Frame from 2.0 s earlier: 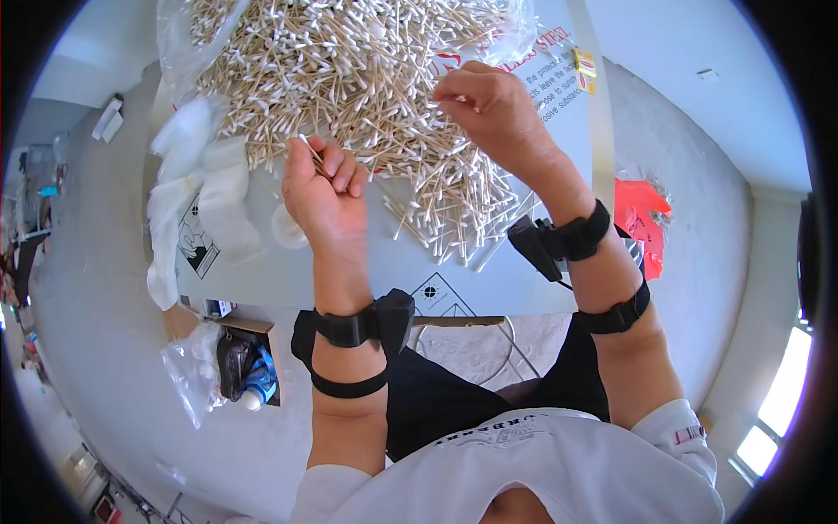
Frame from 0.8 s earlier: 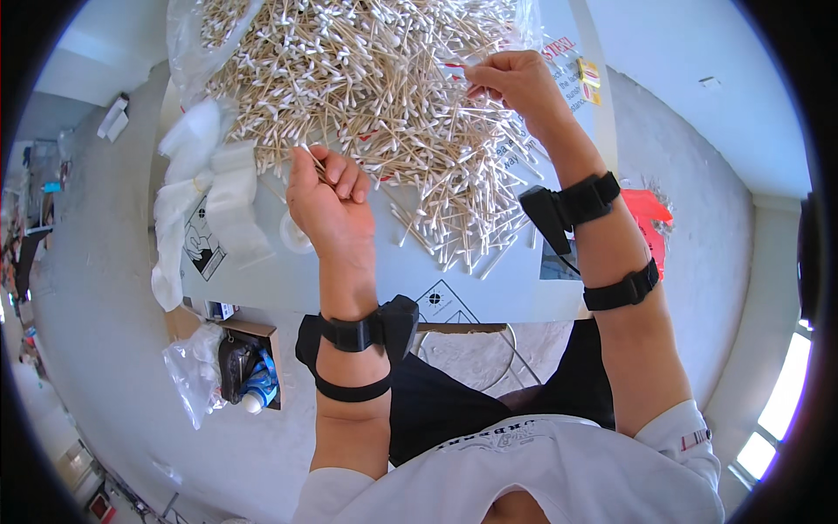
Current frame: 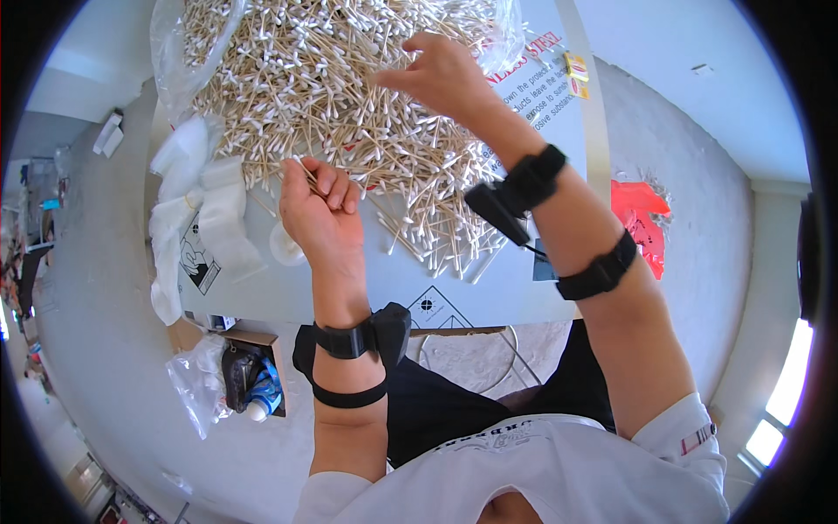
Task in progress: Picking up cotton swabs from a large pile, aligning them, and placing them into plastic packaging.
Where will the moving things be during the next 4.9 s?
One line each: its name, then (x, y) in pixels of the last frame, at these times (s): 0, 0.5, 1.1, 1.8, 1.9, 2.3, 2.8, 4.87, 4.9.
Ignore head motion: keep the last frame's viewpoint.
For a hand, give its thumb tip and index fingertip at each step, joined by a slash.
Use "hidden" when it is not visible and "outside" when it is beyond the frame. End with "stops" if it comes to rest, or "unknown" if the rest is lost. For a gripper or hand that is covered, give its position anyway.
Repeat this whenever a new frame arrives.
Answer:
small bunch of cotton swabs: (306, 175) (307, 175) (311, 175) (313, 173) (313, 173) (311, 176) (312, 173) (324, 165) (333, 164)
right hand: (379, 77)/(403, 62) (407, 29)/(417, 43) (475, 67)/(472, 72) (437, 91)/(438, 68) (422, 124)/(422, 97) (446, 208)/(431, 186) (485, 166)/(491, 142) (436, 250)/(429, 229) (440, 257)/(433, 239)

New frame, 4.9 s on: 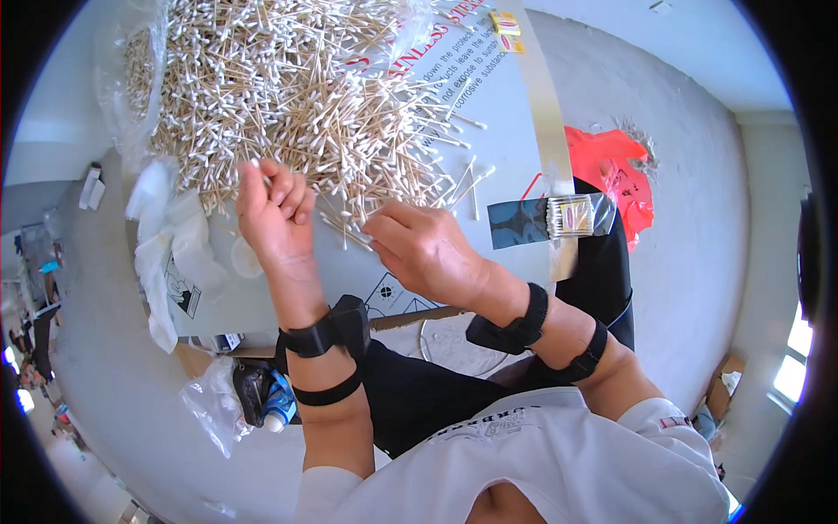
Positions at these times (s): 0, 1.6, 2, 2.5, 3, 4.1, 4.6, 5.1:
left hand: (236, 167)/(263, 171) (414, 269)/(370, 236) (395, 213)/(352, 184) (374, 192)/(347, 159) (419, 180)/(408, 161) (396, 210)/(397, 203) (395, 212)/(400, 205) (417, 200)/(409, 204)
right hand: (385, 244)/(371, 228) (482, 245)/(491, 195) (429, 197)/(430, 155) (458, 144)/(456, 125) (466, 166)/(462, 139) (461, 210)/(458, 197) (473, 213)/(472, 199) (473, 215)/(474, 198)

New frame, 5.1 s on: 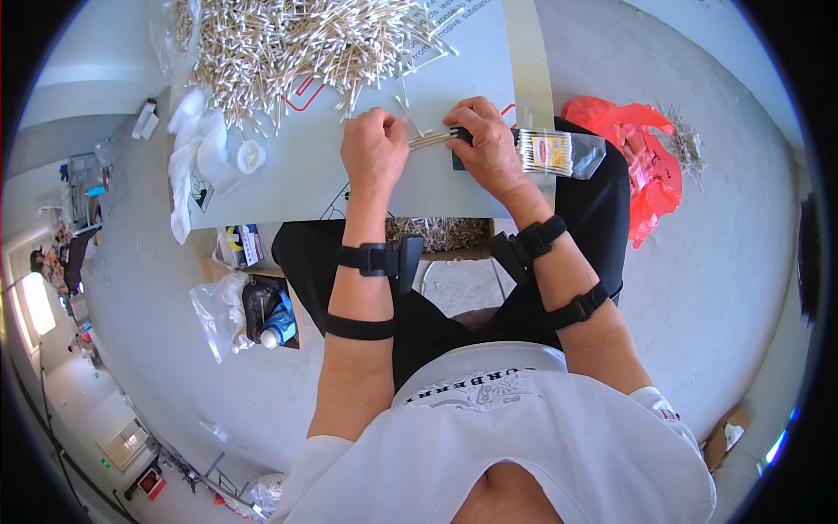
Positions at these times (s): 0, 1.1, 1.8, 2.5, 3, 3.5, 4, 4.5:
row of aligned cotton swabs: (429, 139) (429, 139) (447, 143) (449, 136) (447, 136) (447, 136) (439, 133) (443, 129)
left hand: (401, 125)/(394, 129) (395, 145)/(398, 123) (437, 155)/(436, 127) (448, 147)/(429, 108) (448, 149)/(429, 114) (447, 149)/(429, 114) (448, 138)/(399, 99) (450, 146)/(423, 100)
right hand: (453, 144)/(453, 127) (455, 145)/(455, 113) (442, 78)/(445, 59) (417, 70)/(430, 65) (441, 90)/(440, 88) (418, 72)/(417, 68) (473, 97)/(465, 85) (461, 98)/(450, 95)

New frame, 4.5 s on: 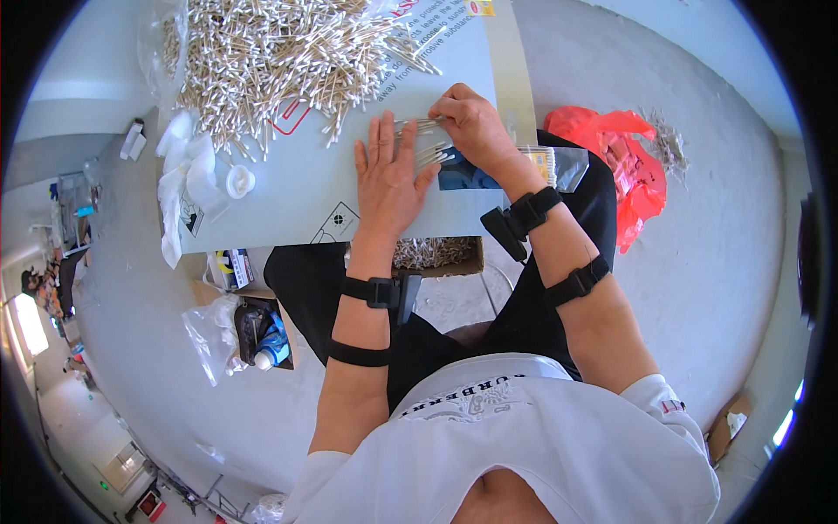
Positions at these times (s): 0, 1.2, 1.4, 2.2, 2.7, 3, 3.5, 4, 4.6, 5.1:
row of aligned cotton swabs: (427, 149) (436, 153) (438, 152) (448, 164) (428, 159) (430, 160) (437, 162) (442, 161) stops
left hand: (435, 166)/(407, 121) (450, 174)/(423, 128) (449, 175)/(424, 127) (467, 186)/(434, 132) (433, 181)/(393, 136) unknown
right hand: (444, 118)/(433, 116) (430, 89)/(435, 84) (428, 74)/(429, 72) (467, 132)/(459, 115) (449, 147)/(449, 136) (450, 137)/(450, 136) (443, 132)/(443, 133) (460, 133)/(452, 117) (456, 141)/(451, 135) (467, 140)/(462, 124)

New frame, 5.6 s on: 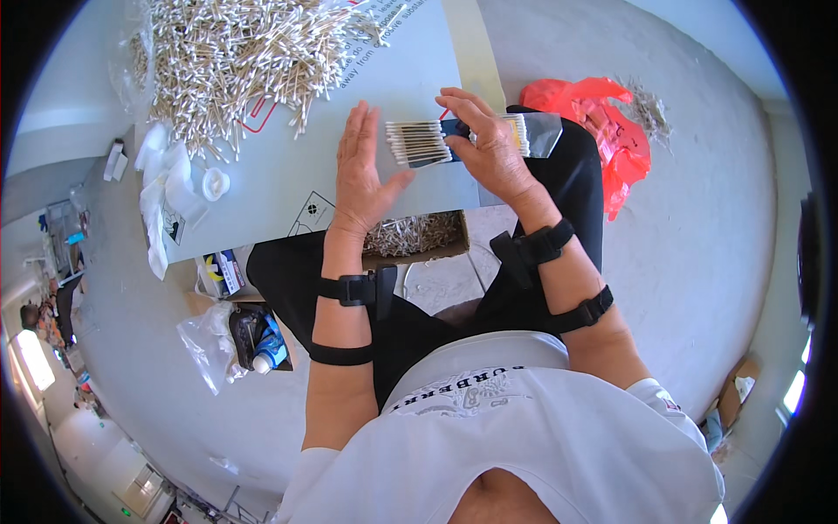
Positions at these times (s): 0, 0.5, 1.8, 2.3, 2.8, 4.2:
left hand: (406, 162)/(374, 106) (433, 135)/(385, 88) (426, 161)/(395, 109) (382, 145)/(367, 121) (395, 140)/(390, 139) (288, 132)/(280, 138)
right hand: (455, 136)/(442, 100) (454, 124)/(449, 101) (439, 136)/(429, 100) (443, 159)/(433, 128) (436, 156)/(430, 144) (440, 157)/(432, 144)

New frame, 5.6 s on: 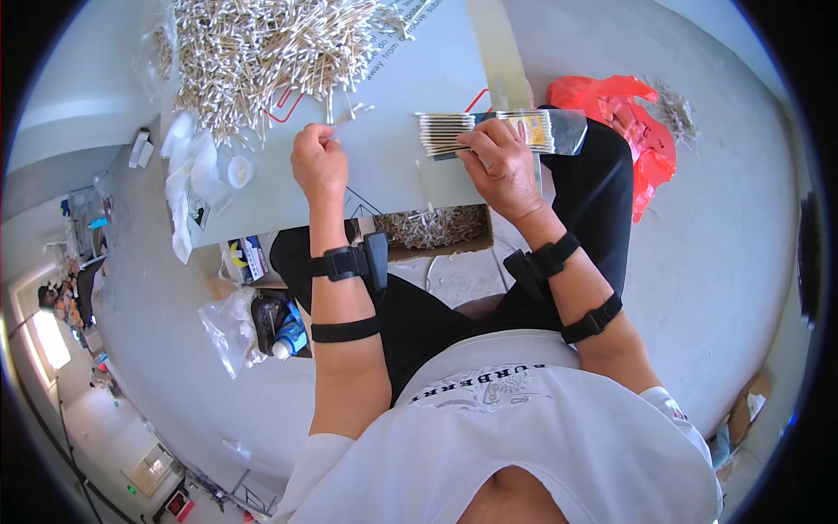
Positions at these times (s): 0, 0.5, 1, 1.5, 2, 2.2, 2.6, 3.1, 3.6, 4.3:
row of aligned cotton swabs: (445, 132) (449, 134) (452, 133) (461, 133) stops
left hand: (335, 139)/(330, 132) (339, 129)/(337, 122) (418, 106)/(408, 83) (479, 168)/(444, 109) unknown
right hand: (461, 157)/(462, 141) (442, 215)/(441, 206) (476, 113)/(473, 90) (486, 148)/(482, 134) (479, 136)/(485, 133) (480, 138)/(486, 133) (482, 134)/(490, 133) (481, 127)/(484, 129) (484, 147)/(473, 106) (518, 130)/(525, 94)

